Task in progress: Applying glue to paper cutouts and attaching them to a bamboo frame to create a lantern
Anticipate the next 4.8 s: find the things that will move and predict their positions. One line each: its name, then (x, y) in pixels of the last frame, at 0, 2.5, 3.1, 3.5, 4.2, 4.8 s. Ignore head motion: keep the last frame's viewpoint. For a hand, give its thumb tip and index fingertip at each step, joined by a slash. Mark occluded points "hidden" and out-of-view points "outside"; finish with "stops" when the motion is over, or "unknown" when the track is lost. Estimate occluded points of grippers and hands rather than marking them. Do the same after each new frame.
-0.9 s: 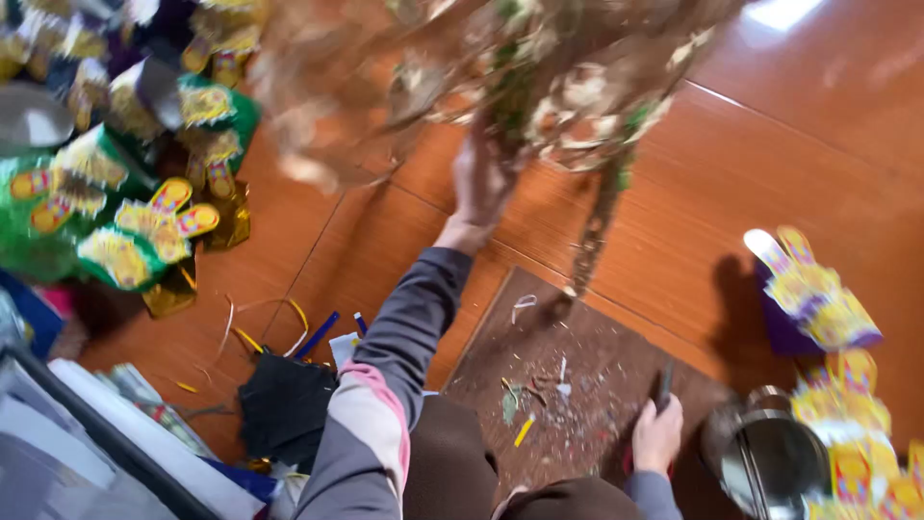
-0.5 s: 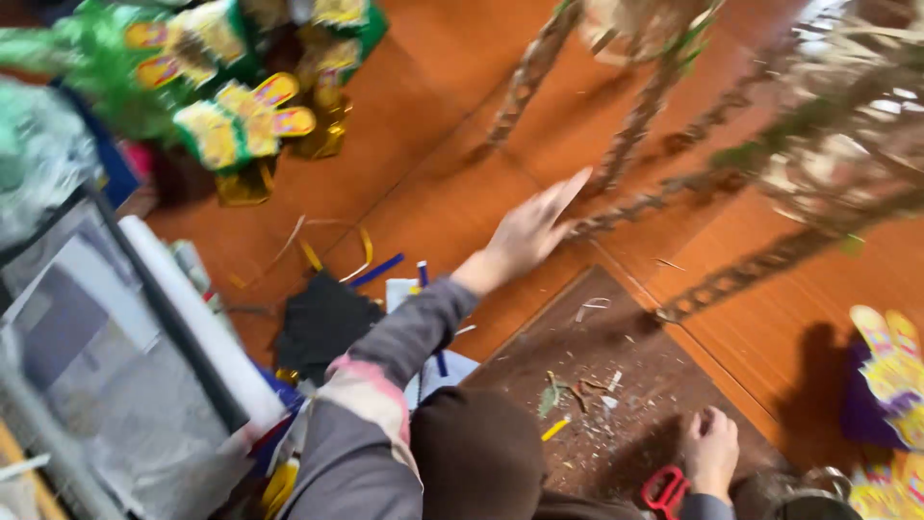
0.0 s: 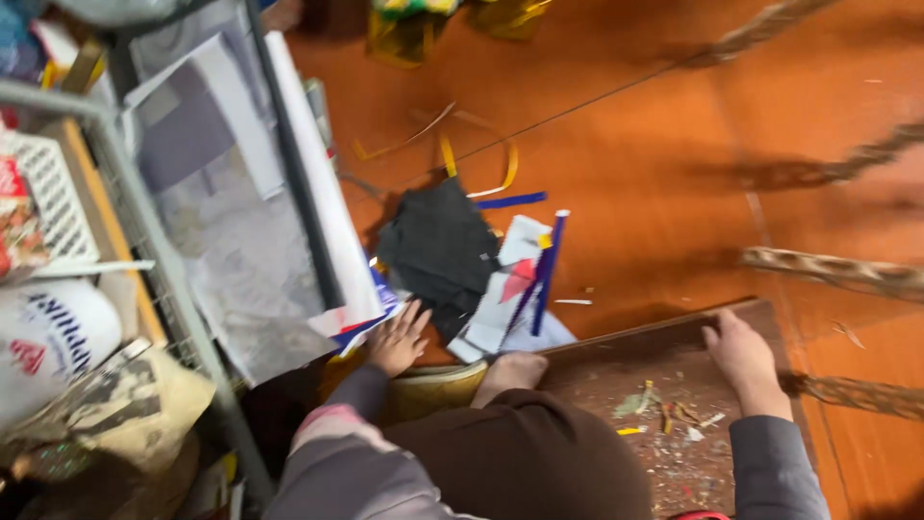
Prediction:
right hand: (704, 331)/(714, 326) outside outside outside outside outside

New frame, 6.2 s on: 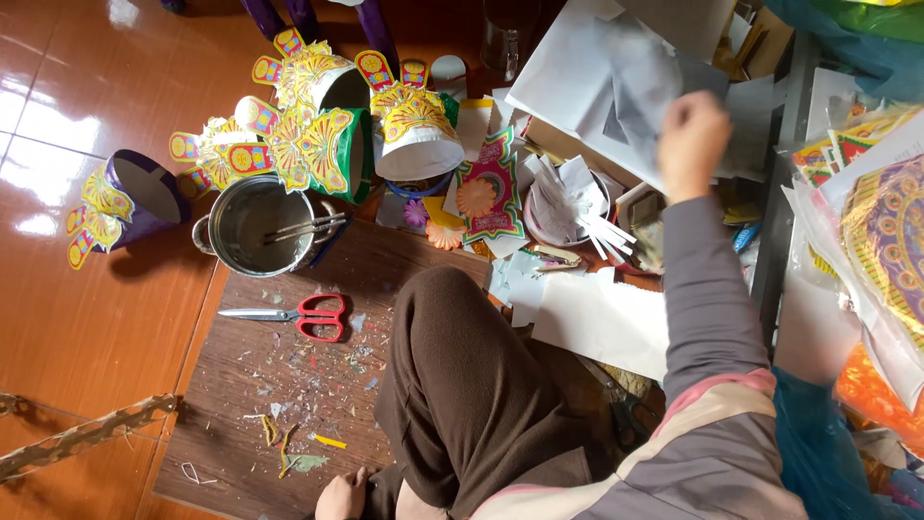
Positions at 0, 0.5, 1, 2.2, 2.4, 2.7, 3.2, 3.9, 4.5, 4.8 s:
stack of grey paper sheets: (653, 84) (687, 63) (664, 80) (335, 257) (231, 426) (254, 424) (235, 449) (242, 438) (258, 416) (258, 416)
notched pale grey paper cutout: hidden hidden hidden hidden hidden hidden hidden hidden (247, 321) outside
left hand: (368, 468)/(368, 483) (364, 469)/(378, 472) (365, 465)/(368, 475) (288, 477)/(305, 463) (269, 486)/(283, 459) (272, 461)/(284, 460) (255, 492)/(250, 487) (251, 490)/(262, 470) outside outside/(251, 519)
right hand: (680, 111)/(673, 112) (736, 75)/(734, 81) (676, 138)/(680, 114) (361, 360)/(350, 354) (288, 472)/(290, 470) (300, 468)/(297, 466) (290, 468)/(264, 482) (271, 504)/(253, 471) (264, 330)/(272, 315) outside

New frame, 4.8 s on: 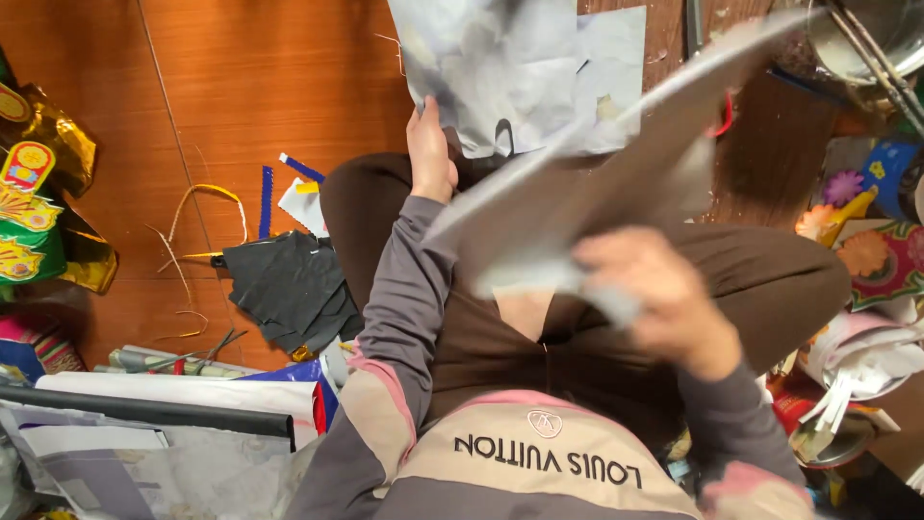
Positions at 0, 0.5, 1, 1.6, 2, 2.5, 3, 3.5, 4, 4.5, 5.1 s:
stack of grey paper sheets: (603, 79) (603, 79) (603, 79) (603, 79) (603, 79) (553, 80) (557, 96) (567, 94) (561, 84) (547, 68) (550, 76)
notched pale grey paper cutout: (592, 181) (544, 310) (560, 298) (550, 302) stops
notched mottled grey paper cutout: (484, 72) (495, 52) (495, 56) (526, 75) (541, 79) (906, 97) (875, 339) (864, 307) stops
left hand: (427, 99)/(427, 98) (434, 90)/(425, 91) (445, 87)/(464, 78) (520, 111)/(519, 93) (547, 157)/(553, 147) (572, 175)/(541, 122) (494, 119)/(510, 102) (487, 119)/(502, 109) (503, 118)/(518, 116) (480, 118)/(464, 115) (516, 159)/(522, 144)
right hand: (630, 337)/(587, 283) (530, 357)/(503, 360) (538, 328)/(551, 321) (536, 153)/(584, 94) (559, 142)/(563, 95) (915, 205)/(898, 213) (918, 399)/outside (629, 116)/(674, 44) (607, 99)/(650, 23) (633, 107)/(619, 112) (592, 152)/(588, 140)

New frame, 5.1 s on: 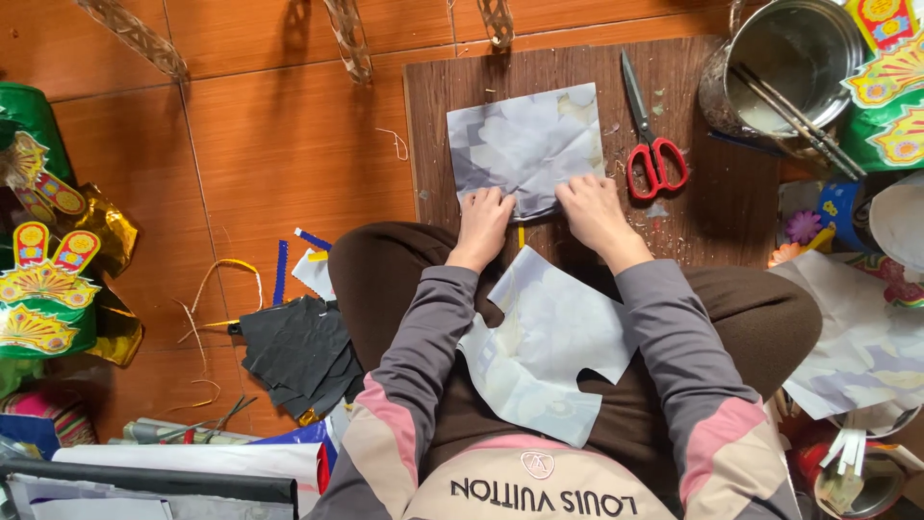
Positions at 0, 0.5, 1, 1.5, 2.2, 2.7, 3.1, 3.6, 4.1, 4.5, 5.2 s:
red-handled scissors: (647, 139) (647, 139) (647, 139) (647, 139) (647, 139) (666, 167) hidden hidden hidden hidden hidden
stack of grey paper sheets: (525, 149) (536, 155) (552, 177) (569, 224) stops
notched mottled grey paper cutout: (855, 335) (855, 335) (855, 335) (853, 343) (526, 151) (526, 160) (532, 157) (522, 123) (539, 148) (538, 151) (544, 160)
pair of glue chopsticks: (798, 121) (798, 121) (798, 121) (798, 121) (798, 121) (798, 121) (786, 104) (791, 122) (800, 84) (803, 84) (833, 94)
left hand: (505, 219)/(508, 206) (484, 192)/(478, 168) (485, 184)/(483, 172) (482, 189)/(486, 179) (488, 186)/(483, 170) (497, 186)/(486, 178) (514, 179)/(509, 163) (520, 180)/(518, 170) (516, 178)/(512, 167) (513, 181)/(507, 170) (508, 185)/(496, 173)
right hand: (571, 208)/(566, 199) (514, 230)/(507, 207) (712, 320)/(706, 289) (849, 384)/(861, 398) (617, 182)/(615, 177) (659, 185)/(678, 160) (841, 125)/(847, 98) (792, 142)/(781, 149) (822, 106)/(832, 126) (830, 123)/(835, 137) (854, 135)/(851, 141)

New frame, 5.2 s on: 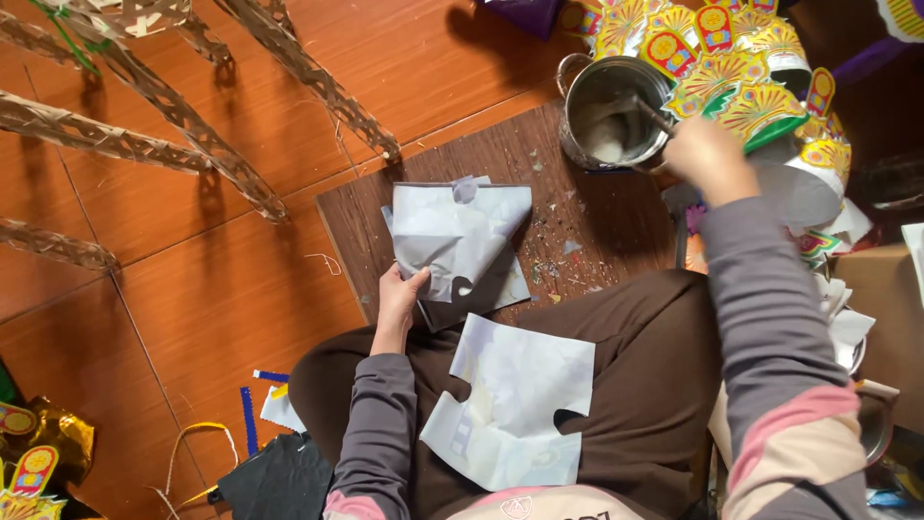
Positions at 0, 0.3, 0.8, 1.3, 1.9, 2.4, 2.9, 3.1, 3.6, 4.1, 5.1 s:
pair of glue chopsticks: (657, 118) (602, 165) (589, 188) (605, 162) (607, 154) (571, 161) (513, 192) (550, 241) (557, 224) (492, 200) (535, 171)
left hand: (431, 268)/(419, 261) (438, 260)/(426, 249) (416, 263)/(401, 255) (423, 274)/(403, 262) (417, 290)/(383, 259) (475, 305)/(473, 279) (481, 314)/(483, 282) (472, 305)/(473, 266) (460, 309)/(484, 282) (465, 309)/(481, 282) (471, 304)/(479, 282)
right hand: (679, 147)/(682, 150) (619, 202)/(620, 208) (591, 219)/(580, 208) (606, 215)/(613, 181) (608, 207)/(603, 190) (583, 214)/(573, 195) (547, 215)/(533, 201) (592, 244)/(575, 238) (598, 237)/(583, 228) (523, 225)/(516, 211) (559, 203)/(558, 192)

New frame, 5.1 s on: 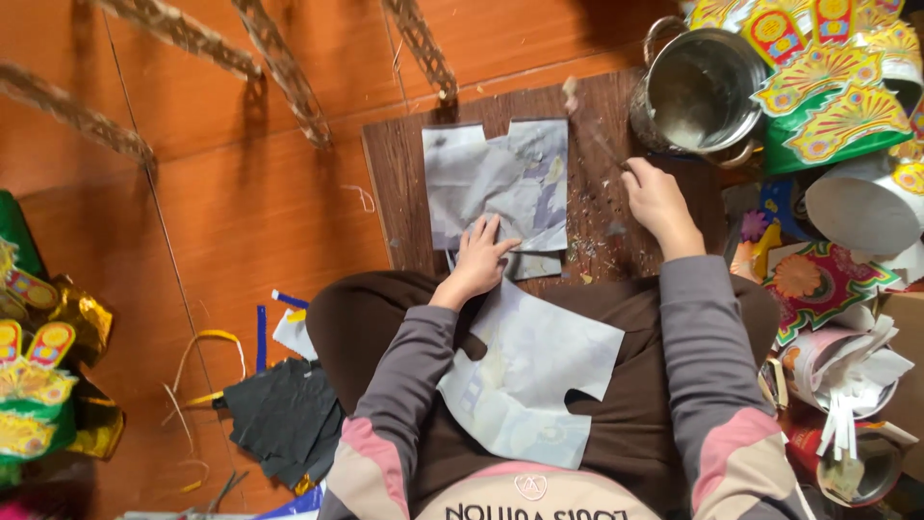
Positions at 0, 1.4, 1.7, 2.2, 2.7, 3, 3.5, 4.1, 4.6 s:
notched mottled grey paper cutout: (495, 185) (520, 178) (515, 176) (526, 176) (525, 175) (525, 180) stops
pair of glue chopsticks: (599, 137) (613, 156) (482, 202) (499, 183) (502, 188) (495, 259) (542, 239) (710, 115) (668, 158)
left hand: (506, 262)/(518, 242) (473, 224)/(472, 212) (471, 227)/(469, 212) (475, 221)/(471, 214) (471, 215)/(467, 211) (467, 214)/(468, 216) (468, 218)/(465, 215) (476, 218)/(477, 217) (476, 212)/(470, 207)
right hand: (621, 174)/(621, 163) (610, 220)/(617, 194) (532, 251)/(503, 216) (541, 243)/(523, 205) (546, 245)/(530, 210) (536, 310)/(528, 282) (573, 284)/(568, 268) (731, 158)/(731, 166) (678, 210)/(663, 204)

